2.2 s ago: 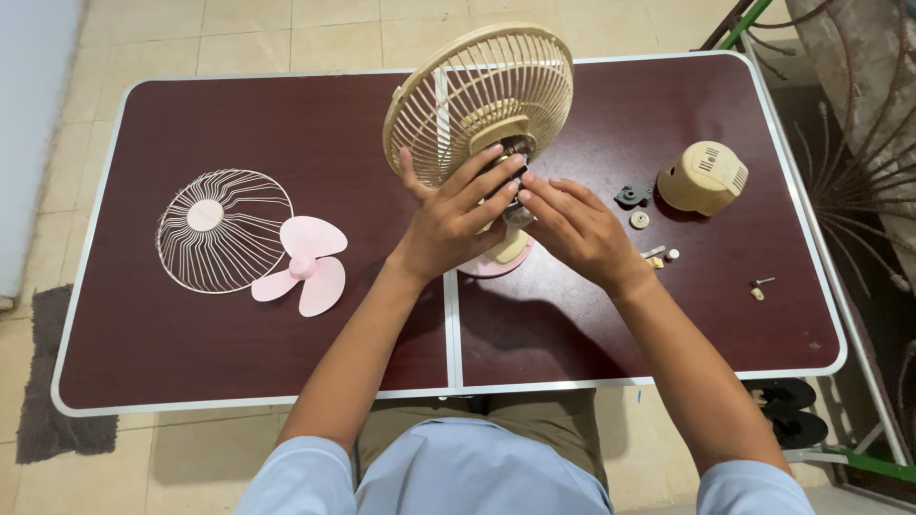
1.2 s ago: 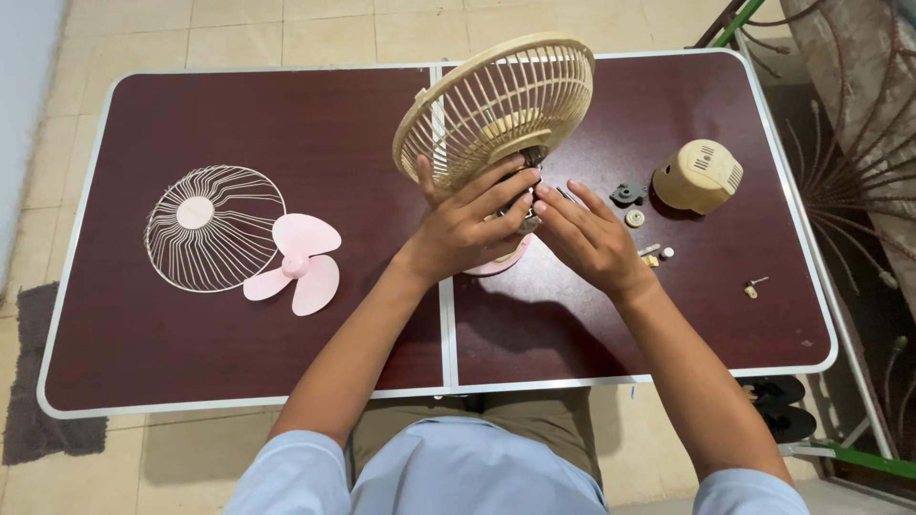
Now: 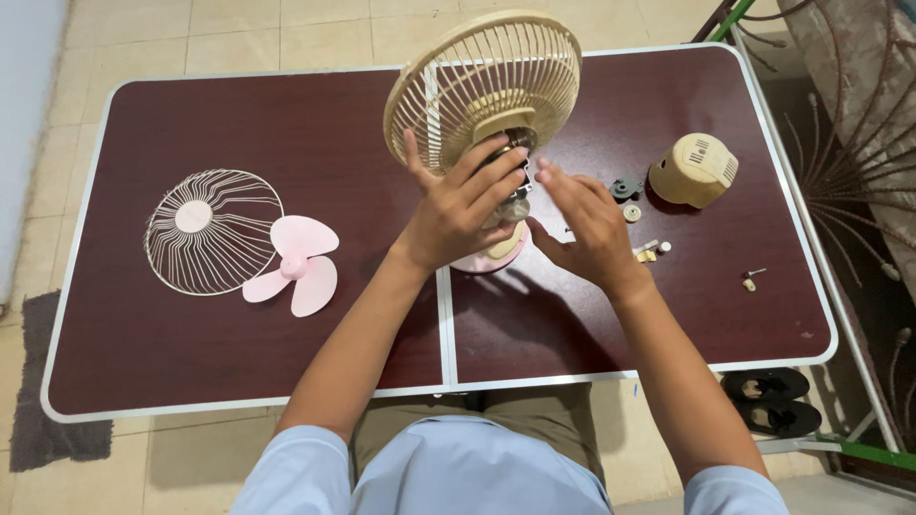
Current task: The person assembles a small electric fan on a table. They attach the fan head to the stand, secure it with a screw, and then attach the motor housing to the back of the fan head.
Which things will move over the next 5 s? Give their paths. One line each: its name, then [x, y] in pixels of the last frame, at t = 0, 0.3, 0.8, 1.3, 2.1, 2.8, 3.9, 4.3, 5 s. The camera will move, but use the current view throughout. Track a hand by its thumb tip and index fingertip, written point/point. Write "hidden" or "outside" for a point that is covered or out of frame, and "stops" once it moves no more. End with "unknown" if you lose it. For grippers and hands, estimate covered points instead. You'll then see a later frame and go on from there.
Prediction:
cream desk fan with pink base: [490, 129] [481, 128] [489, 129] [497, 128] [505, 142] [500, 142] [489, 136] [483, 130] [471, 130]
small white crank gear with link arm: [512, 210] [510, 205] [522, 208] [525, 207] [533, 216] [535, 214] [540, 195] [537, 192] [540, 184]
left hand: [523, 218]/[523, 176] [516, 214]/[514, 172] [513, 222]/[527, 173] [501, 171]/[475, 48] [515, 180]/[518, 84] [513, 179]/[515, 78] [500, 164]/[475, 60] [488, 149]/[450, 50] [455, 145]/[372, 66]
right hand: [529, 219]/[540, 173] [515, 232]/[531, 189] [508, 222]/[520, 196] [516, 220]/[526, 190] [514, 225]/[530, 204] [509, 223]/[540, 193] [524, 206]/[539, 179] [525, 205]/[538, 177] [530, 198]/[542, 172]

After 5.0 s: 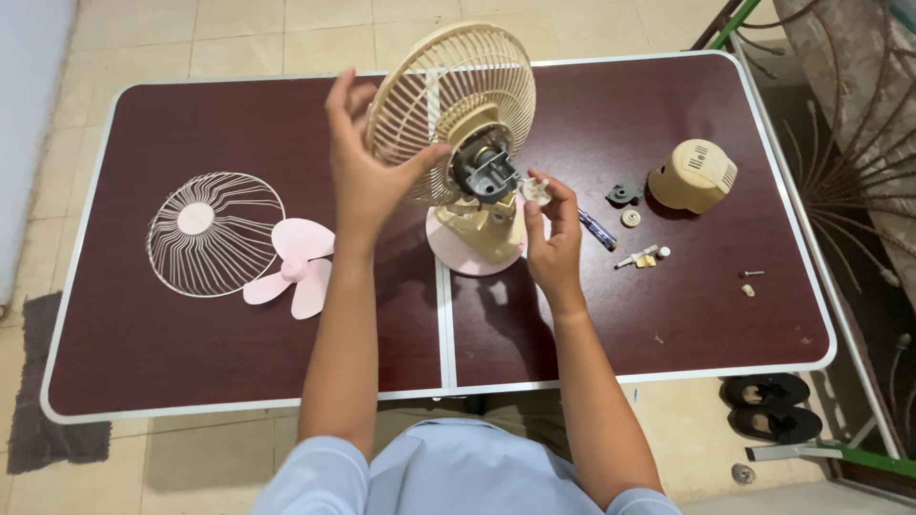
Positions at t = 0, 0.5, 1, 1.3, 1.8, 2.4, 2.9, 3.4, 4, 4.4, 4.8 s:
small white crank gear with link arm: [535, 190] [536, 183] [527, 191] [530, 185] [527, 187] [525, 193] [522, 199] [522, 192] [513, 202] [516, 199] [517, 196]
left hand: [451, 152]/[368, 74] [442, 164]/[421, 138] [437, 159]/[416, 135] [438, 147]/[417, 122] [435, 161]/[416, 136] [439, 164]/[423, 142] [441, 162]/[423, 142] [438, 152]/[419, 129] [438, 157]/[419, 133] [437, 154]/[417, 126] [435, 149]/[415, 123]
right hand: [526, 204]/[537, 179] [493, 204]/[541, 158] [493, 200]/[525, 179] [493, 199]/[532, 164] [494, 191]/[502, 170] [485, 194]/[496, 175] [481, 198]/[485, 184] [483, 194]/[483, 183] [493, 209]/[523, 167] [499, 209]/[521, 173] [499, 208]/[522, 178]

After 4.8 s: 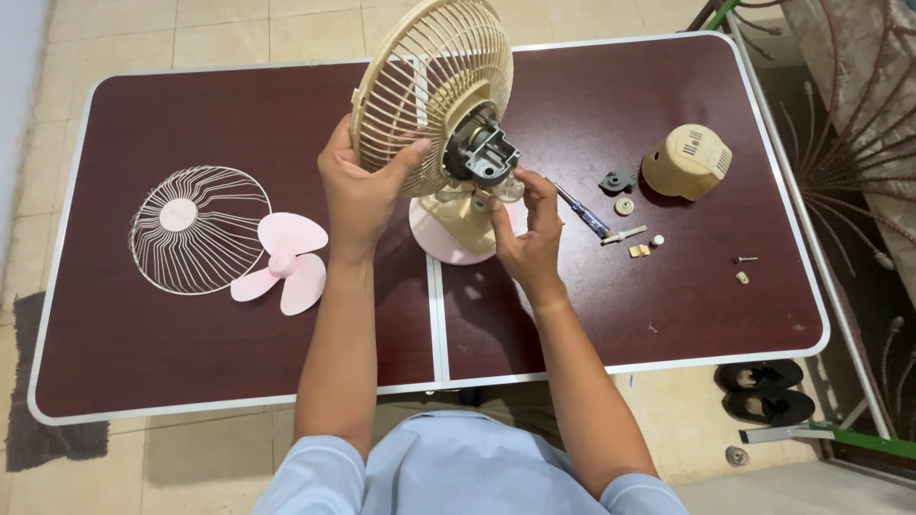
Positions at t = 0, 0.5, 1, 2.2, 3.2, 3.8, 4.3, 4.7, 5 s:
small white crank gear with link arm: [508, 189] [506, 188] [506, 192] [508, 193] [506, 188] [511, 190] [515, 185] [523, 178] [519, 175]
left hand: [422, 143]/[401, 117] [423, 145]/[402, 117] [430, 148]/[409, 120] [435, 156]/[417, 103] [437, 140]/[426, 94] [440, 156]/[426, 107] [438, 160]/[421, 123] [447, 148]/[427, 111] [445, 147]/[423, 111]
right hand: [491, 202]/[513, 171] [490, 199]/[509, 166] [487, 201]/[504, 169] [490, 207]/[516, 156] [514, 194]/[520, 151] [520, 191]/[521, 158] [505, 205]/[557, 143] [514, 188]/[519, 154] [506, 185]/[513, 160]

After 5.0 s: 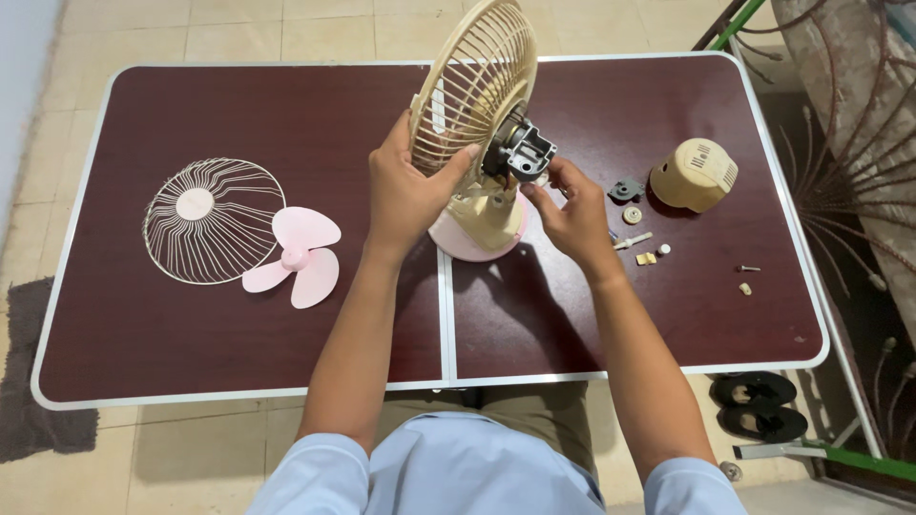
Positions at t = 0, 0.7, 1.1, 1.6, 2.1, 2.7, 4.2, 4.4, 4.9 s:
left hand: [472, 147]/[453, 111] [464, 139]/[447, 97] [460, 137]/[444, 93] [468, 141]/[451, 85] [471, 143]/[455, 87] [471, 148]/[460, 96] [476, 148]/[465, 95] [473, 141]/[460, 86] [465, 126]/[447, 92]
right hand: [524, 189]/[532, 165] [521, 190]/[536, 167] [518, 192]/[535, 160] [520, 194]/[530, 174] [519, 193]/[522, 168] [532, 187]/[523, 184] [551, 186]/[532, 175] [540, 187]/[529, 175] [547, 156]/[544, 145]

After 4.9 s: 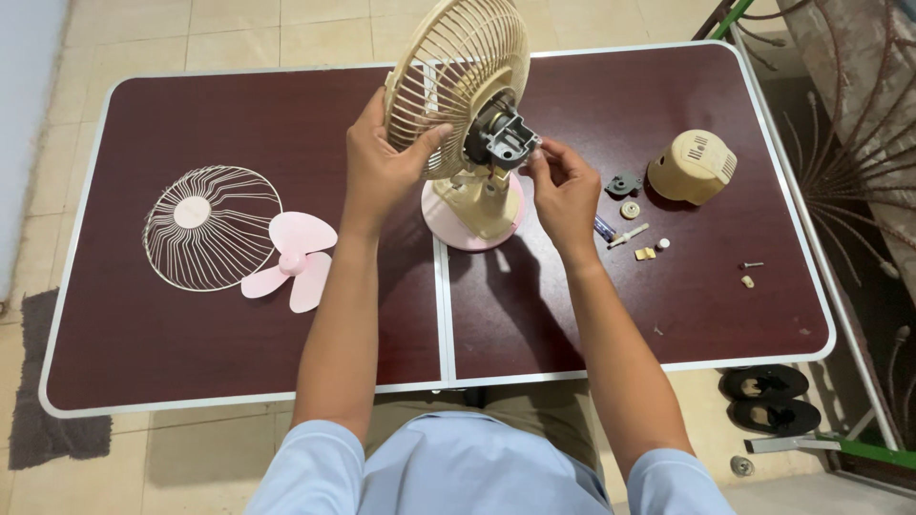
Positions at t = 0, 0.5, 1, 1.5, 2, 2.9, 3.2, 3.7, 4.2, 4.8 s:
cream desk fan with pink base: [468, 106] [449, 97] [452, 96] [453, 98] [457, 100] [455, 99] [458, 100] stops
small white crank gear with link arm: [521, 166] [498, 158] [508, 158] [510, 162] [525, 145] [497, 160] [500, 160] [504, 165] stops
left hand: [447, 125]/[427, 91] [425, 106]/[406, 82] [429, 115]/[411, 86] [426, 104]/[409, 78] [429, 105]/[411, 77] [426, 103]/[411, 75] [427, 102]/[409, 67] [431, 112]/[416, 65] [434, 118]/[420, 66] [432, 125]/[418, 73]
right hand: [535, 152]/[531, 140] [503, 176]/[506, 141] [468, 171]/[475, 152] [470, 177]/[480, 148] [508, 158]/[525, 132] [489, 173]/[502, 138] [493, 172]/[495, 143] [500, 178]/[499, 147] [496, 178]/[504, 139] [501, 178]/[545, 132]

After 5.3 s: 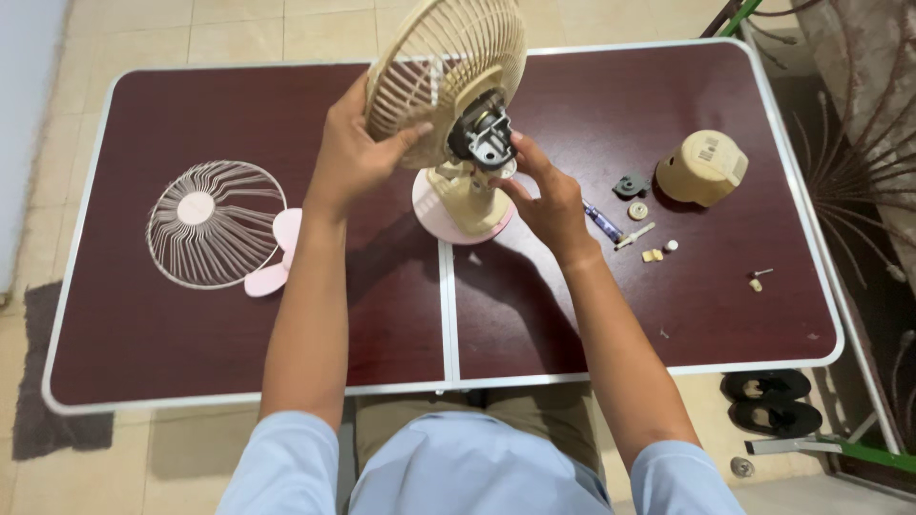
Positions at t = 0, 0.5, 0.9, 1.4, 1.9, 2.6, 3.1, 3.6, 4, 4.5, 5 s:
cream desk fan with pink base: [457, 103] [454, 105] [453, 109] [457, 109] [460, 104] [462, 102] [462, 117] stops
small white crank gear with link arm: [504, 169] [506, 166] [515, 162] [522, 154] [530, 141] stops
left hand: [428, 127]/[414, 70] [426, 128]/[406, 73] [433, 136]/[417, 81] [443, 133]/[422, 85] [444, 128]/[418, 91] [441, 118]/[410, 70] [464, 157]/[412, 90] [486, 173]/[438, 121] [564, 201]/[579, 146] [620, 226]/[662, 175] [631, 232]/[676, 183]
right hand: [492, 183]/[516, 137] [496, 183]/[518, 128] [507, 174]/[516, 130] [508, 171]/[525, 120] [502, 184]/[561, 117] [473, 189]/[493, 153] [487, 197]/[504, 145] [535, 206]/[543, 181] [597, 203]/[605, 183] [645, 205]/[657, 198] [642, 210]/[651, 204]

